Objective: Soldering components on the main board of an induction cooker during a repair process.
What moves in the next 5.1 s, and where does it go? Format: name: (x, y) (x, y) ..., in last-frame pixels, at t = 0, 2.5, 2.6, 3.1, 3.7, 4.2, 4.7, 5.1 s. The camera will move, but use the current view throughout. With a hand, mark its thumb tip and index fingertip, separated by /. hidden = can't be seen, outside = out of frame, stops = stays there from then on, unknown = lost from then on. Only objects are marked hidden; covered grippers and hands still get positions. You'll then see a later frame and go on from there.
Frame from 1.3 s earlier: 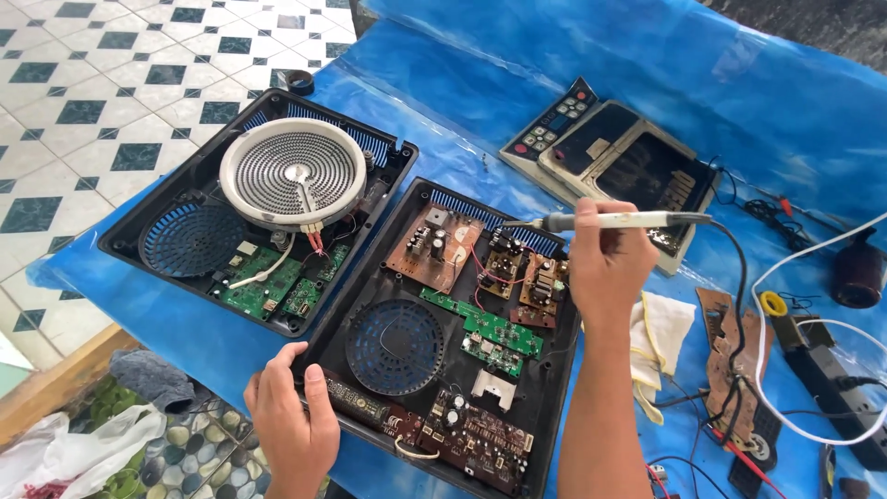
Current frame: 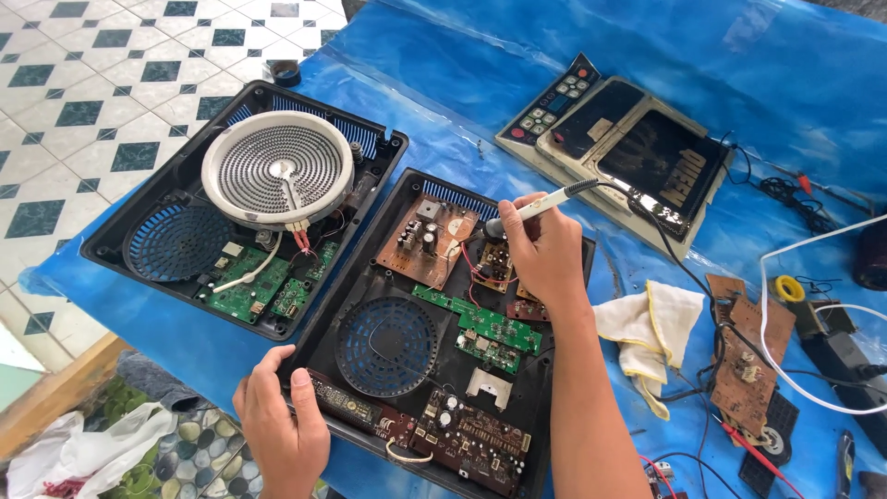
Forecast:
right hand: (504, 206)/(508, 220) (522, 208)/(519, 221) (523, 206)/(521, 220) (520, 207)/(520, 220) (511, 210)/(514, 221) stops

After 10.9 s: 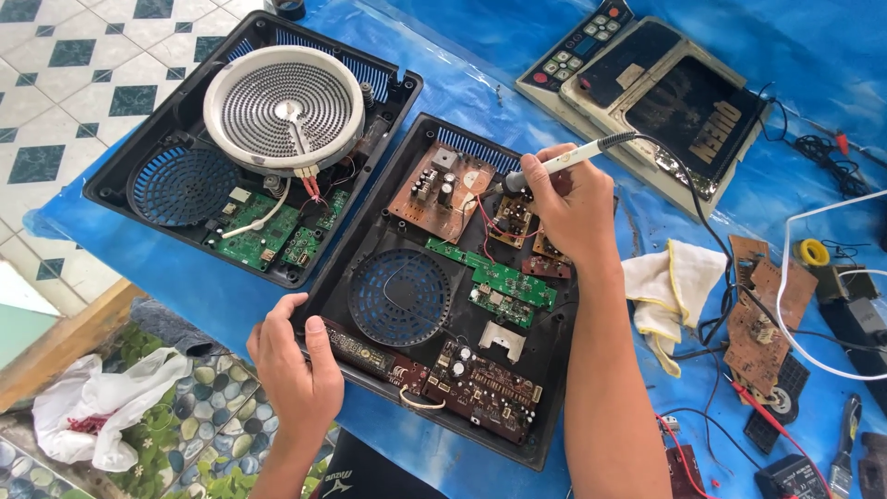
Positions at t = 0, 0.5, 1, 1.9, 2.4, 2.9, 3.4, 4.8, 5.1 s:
white-handled soldering iron: (557, 164) (558, 163) (591, 153) (609, 232) (576, 231) (559, 234) stops
right hand: (526, 160)/(532, 177) (528, 160)/(531, 176) (556, 146)/(555, 157) (563, 229)/(569, 245) (538, 230)/(544, 245) (526, 237)/(537, 260) (531, 242)/(540, 257) (531, 244)/(543, 270) (530, 242)/(537, 254)

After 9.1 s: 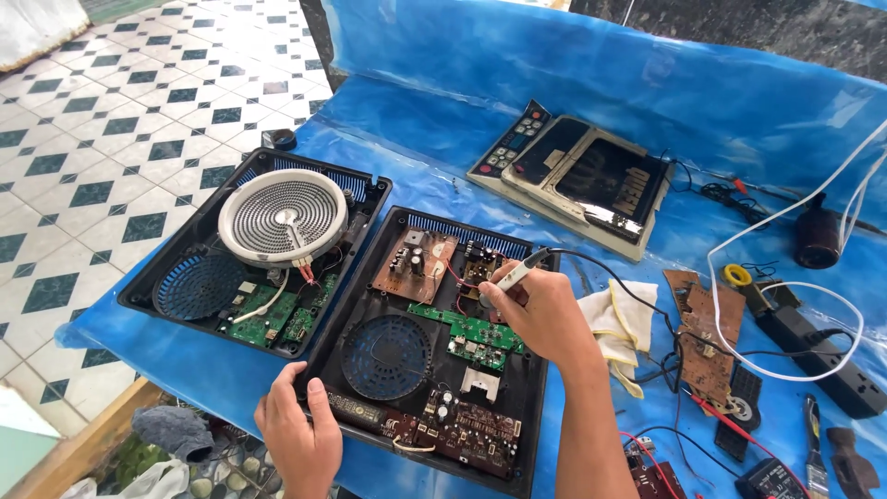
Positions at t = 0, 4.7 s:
left hand: (313, 383)/(305, 366) (196, 483)/(220, 444)

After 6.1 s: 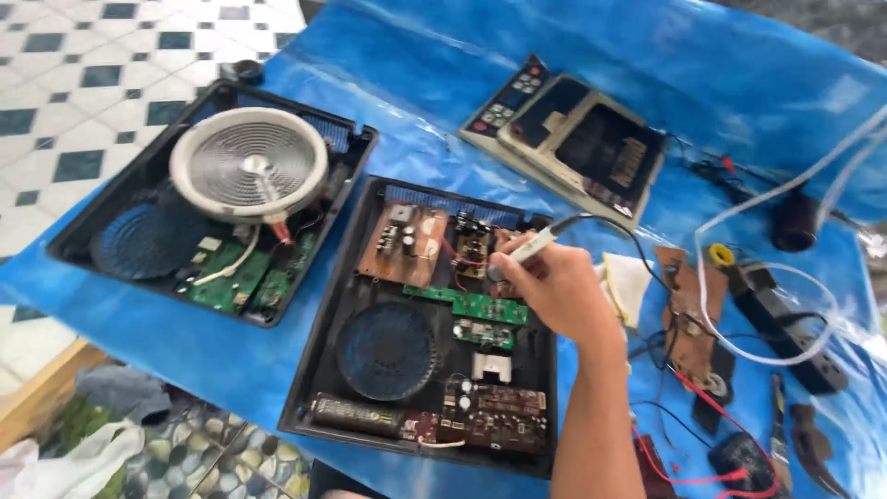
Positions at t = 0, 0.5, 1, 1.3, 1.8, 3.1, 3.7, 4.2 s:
black cooker base with brown and green circuit boards: (432, 322) (432, 322) (432, 322) (436, 323) (439, 315) (443, 311) stops
right hand: (497, 263)/(497, 256) (503, 265)/(498, 260) (502, 264)/(499, 265) (498, 264)/(498, 268) (502, 263)/(503, 271) (503, 264)/(507, 278) stops

